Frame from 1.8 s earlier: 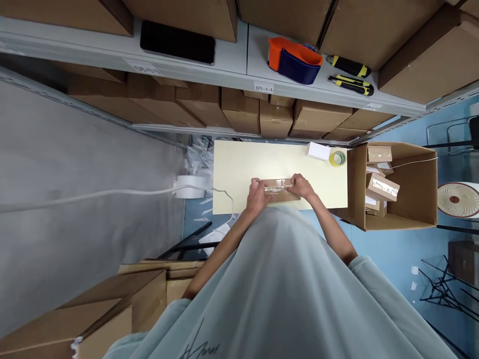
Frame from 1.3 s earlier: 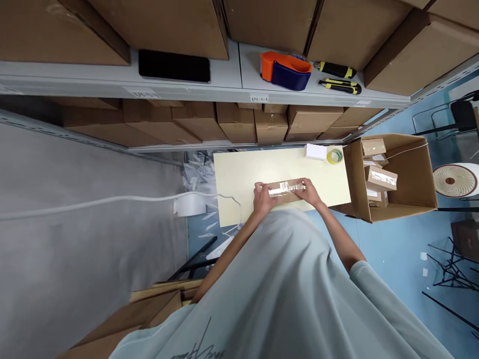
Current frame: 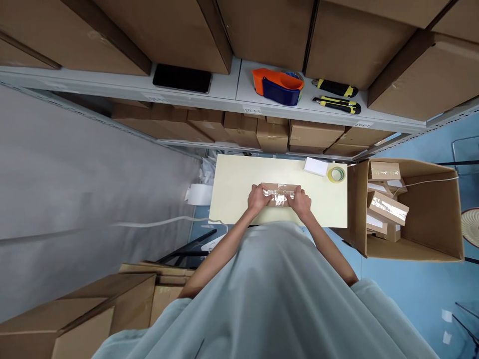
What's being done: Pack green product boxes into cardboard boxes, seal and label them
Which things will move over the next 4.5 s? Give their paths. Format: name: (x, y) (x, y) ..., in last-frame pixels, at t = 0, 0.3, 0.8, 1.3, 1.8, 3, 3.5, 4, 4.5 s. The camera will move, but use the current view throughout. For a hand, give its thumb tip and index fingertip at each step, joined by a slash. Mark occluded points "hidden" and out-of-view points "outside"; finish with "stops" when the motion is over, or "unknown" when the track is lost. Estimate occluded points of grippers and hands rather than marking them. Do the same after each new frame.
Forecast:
orange and blue tape dispenser: (278, 87) (278, 87) (278, 87) (279, 88) (281, 153) (272, 214) (276, 219) (278, 203) (277, 195)
left hand: (272, 195)/(267, 191) (271, 194)/(266, 190) (274, 164)/(272, 155) (278, 119)/(277, 104) (256, 156)/(252, 143) (257, 207)/(256, 194) (255, 206)/(256, 190) (250, 195)/(248, 183) (253, 193)/(250, 184)
right hand: (288, 194)/(294, 191) (287, 193)/(293, 190) (283, 164)/(291, 157) (280, 100)/(286, 89) (282, 165)/(284, 162) (271, 226)/(280, 220) (276, 229)/(283, 219) (279, 210)/(288, 210) (275, 204)/(286, 200)

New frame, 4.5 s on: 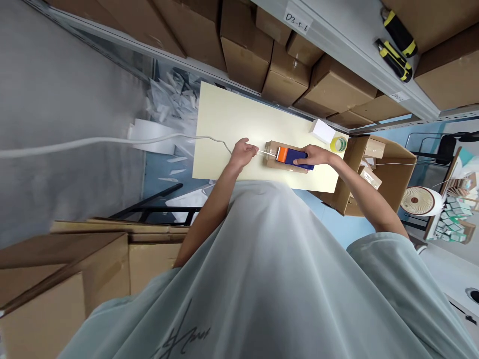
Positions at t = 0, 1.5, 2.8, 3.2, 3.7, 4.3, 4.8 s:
small taped cardboard box: (287, 156) (289, 159) (278, 157) (274, 157) (273, 157) (290, 158) (288, 158)
orange and blue tape dispenser: (294, 157) (293, 157) (330, 165) (327, 166) (314, 170) (325, 152) (336, 10)
left hand: (257, 149)/(250, 137) (283, 176)/(273, 137) (283, 168)/(273, 139) (282, 168)/(271, 139) (283, 169)/(272, 138) (321, 168)/(327, 124) (334, 27)/outside
right hand: (291, 166)/(299, 163) (287, 166)/(296, 164) (333, 172)/(336, 172) (329, 172)/(333, 173) (318, 174)/(317, 173) (327, 159)/(331, 155) (342, 29)/(354, 12)

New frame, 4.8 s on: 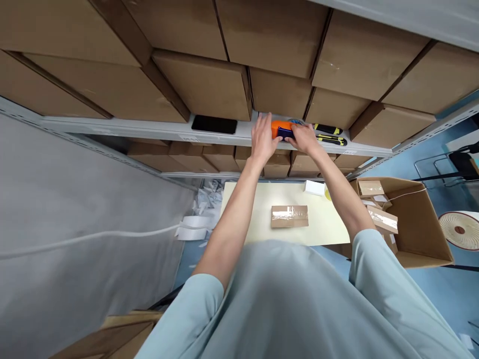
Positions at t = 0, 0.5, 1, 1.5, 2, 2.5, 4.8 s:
left hand: (283, 139)/(271, 112) (281, 173)/(265, 152) (288, 230)/(286, 215) (290, 230)/(286, 214) (289, 219)/(273, 206) (278, 208)/(277, 211) (270, 225)/(269, 218)
right hand: (286, 139)/(291, 130) (295, 158)/(297, 145) (297, 227)/(297, 214) (294, 222)/(293, 211) (302, 211)/(309, 203) unknown

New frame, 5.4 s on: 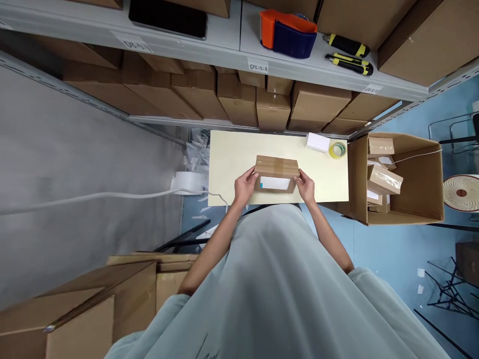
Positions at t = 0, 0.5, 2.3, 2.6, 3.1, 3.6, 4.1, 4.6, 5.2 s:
white shipping label: (318, 142) (318, 142) (318, 142) (317, 141) (319, 140) (317, 136) (301, 138) (301, 142) (302, 144)
left hand: (258, 173)/(256, 167) (258, 168)/(259, 163) (310, 155)/(303, 142) (310, 157)/(303, 145) (311, 153)/(308, 144) (311, 139)/(309, 143) (291, 134)/(289, 140) (292, 145)/(291, 148) (294, 146)/(294, 149)
right hand: (293, 175)/(297, 168) (293, 165)/(292, 165) (319, 148)/(320, 145) (321, 149)/(321, 145) (326, 147)/(326, 144) (311, 147)/(309, 147) (306, 137)/(306, 145) stops

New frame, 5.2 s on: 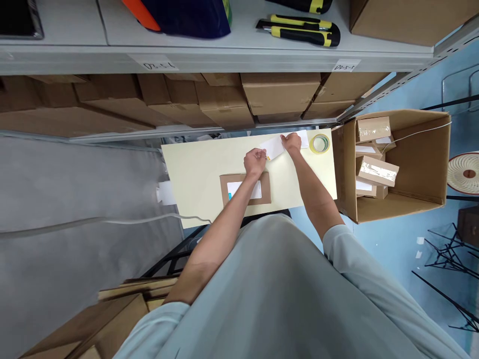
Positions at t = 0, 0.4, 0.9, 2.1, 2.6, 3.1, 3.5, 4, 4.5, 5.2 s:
white shipping label: (271, 149) (271, 148) (245, 156) (232, 211) (220, 220) (223, 214) (237, 209) (229, 222) (232, 217) (242, 213)
left hand: (264, 150)/(264, 155) (262, 148)/(263, 152) (232, 160)/(233, 168) (214, 237)/(214, 231) (196, 248)/(199, 245) (201, 242)/(203, 237) (221, 240)/(219, 233) (237, 235)/(236, 230) (239, 230)/(241, 227) (239, 223)/(239, 216)
right hand: (282, 136)/(283, 142) (282, 136)/(283, 142) (280, 135)/(283, 144) (242, 216)/(257, 217) (231, 222)/(250, 223) (234, 218)/(254, 218) (247, 206)/(259, 200) (230, 240)/(234, 233) (233, 233)/(240, 229) (247, 218)/(252, 217)

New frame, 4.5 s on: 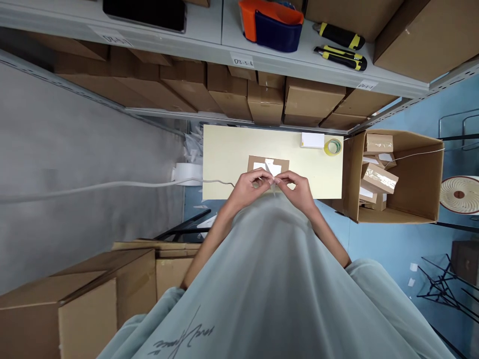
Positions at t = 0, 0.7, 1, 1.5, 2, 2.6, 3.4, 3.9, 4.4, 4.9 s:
white shipping label: (270, 172) (277, 171) (281, 163) (261, 154) (237, 163) (263, 150) (269, 170) (272, 165) stops
label backing paper: hidden (273, 168) (265, 165) (188, 149) (110, 148) hidden hidden hidden hidden hidden
left hand: (274, 181)/(273, 183) (277, 174)/(272, 176) (259, 163)/(254, 167) (168, 152)/(171, 159) (193, 141)/(166, 119) (253, 158)/(253, 163) (259, 178)/(261, 178) (261, 166)/(258, 169) (266, 171)/(262, 175) (263, 170)/(259, 175)
right hand: (273, 179)/(274, 182) (282, 173)/(283, 177) (295, 168)/(294, 171) (280, 157)/(283, 162) (248, 157)/(254, 163) (264, 171)/(260, 170) (281, 164)/(278, 166) (281, 169)/(284, 174) (284, 170)/(285, 174) (290, 165)/(290, 167)

